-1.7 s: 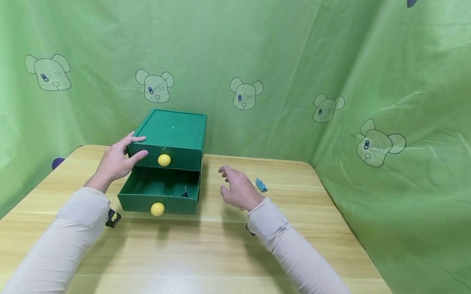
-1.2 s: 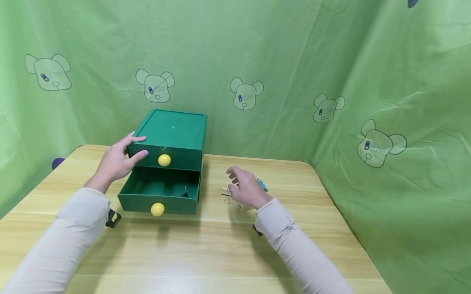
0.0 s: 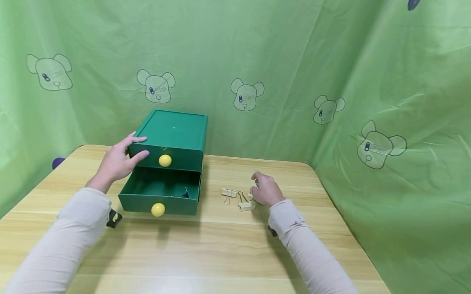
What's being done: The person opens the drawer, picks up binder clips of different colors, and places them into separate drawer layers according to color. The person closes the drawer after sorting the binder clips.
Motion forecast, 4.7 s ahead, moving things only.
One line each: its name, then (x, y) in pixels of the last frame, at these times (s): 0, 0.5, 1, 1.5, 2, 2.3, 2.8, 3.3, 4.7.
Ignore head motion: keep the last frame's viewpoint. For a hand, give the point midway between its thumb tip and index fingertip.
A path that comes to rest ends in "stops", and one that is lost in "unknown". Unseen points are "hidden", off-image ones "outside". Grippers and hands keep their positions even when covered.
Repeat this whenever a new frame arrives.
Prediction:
small blue binder clip: hidden hidden hidden hidden hidden hidden (259, 196) (255, 191) (237, 185)
right hand: (263, 182) (266, 190) (269, 197) (271, 201) (271, 202) (272, 201) (268, 197) (264, 194) (245, 185)

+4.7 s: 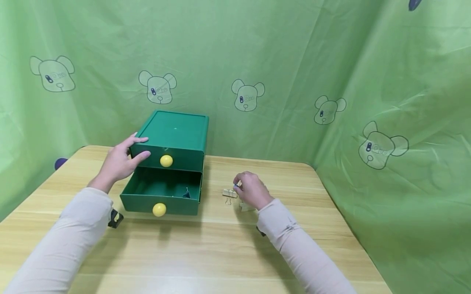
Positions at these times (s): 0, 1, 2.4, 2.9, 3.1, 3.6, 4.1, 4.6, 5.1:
small blue binder clip: (238, 185) (222, 181) (204, 182) (198, 181) (196, 182) (193, 182) (193, 197) stops
right hand: (246, 185) (231, 181) (213, 181) (208, 181) (206, 182) (203, 183) (203, 183) (208, 180) (220, 174)

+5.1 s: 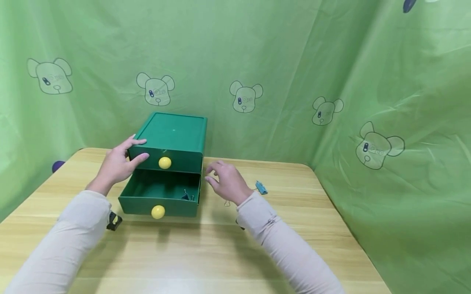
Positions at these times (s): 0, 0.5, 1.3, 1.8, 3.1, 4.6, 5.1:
right hand: (218, 175) (236, 173) (256, 172) (264, 177) (270, 194) (267, 187) (265, 185)

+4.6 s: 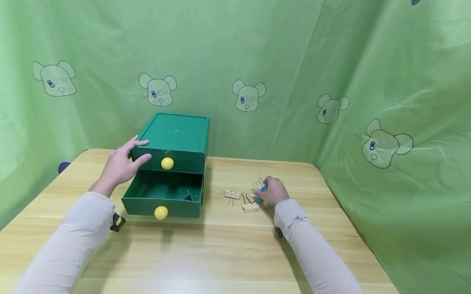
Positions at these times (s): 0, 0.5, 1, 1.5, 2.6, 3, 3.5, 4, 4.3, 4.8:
large blue binder clip: (263, 189) (261, 188) (258, 186) (254, 184) (246, 181) (242, 179) (237, 178) (231, 178) (229, 177) (224, 177)
right hand: (270, 187) (269, 185) (264, 182) (260, 180) (252, 176) (247, 174) (242, 174) (237, 174) (234, 173) (230, 174)

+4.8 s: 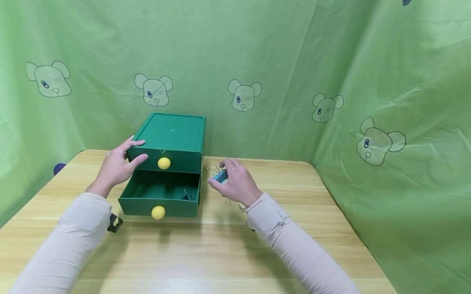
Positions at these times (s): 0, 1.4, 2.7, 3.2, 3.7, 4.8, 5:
large blue binder clip: (221, 176) (209, 178) (194, 182) (193, 182) (187, 184) stops
right hand: (226, 173) (214, 177) (201, 181) (200, 181) (202, 177) (240, 172) (246, 172)

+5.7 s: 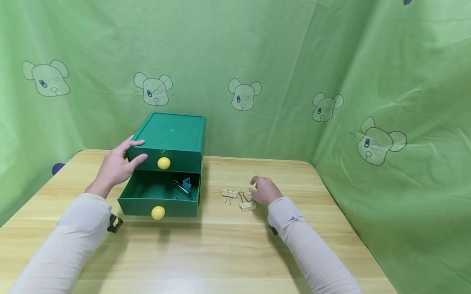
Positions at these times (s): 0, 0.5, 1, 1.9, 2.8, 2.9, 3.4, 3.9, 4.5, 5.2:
small yellow binder clip: (249, 194) (249, 194) (251, 194) (255, 194) (245, 185) (243, 183) (237, 178) (229, 175) (223, 174) (209, 175)
right hand: (263, 186) (265, 196) (265, 199) (266, 195) (253, 185) (252, 184) (245, 179) (238, 177) (231, 175) (219, 177)

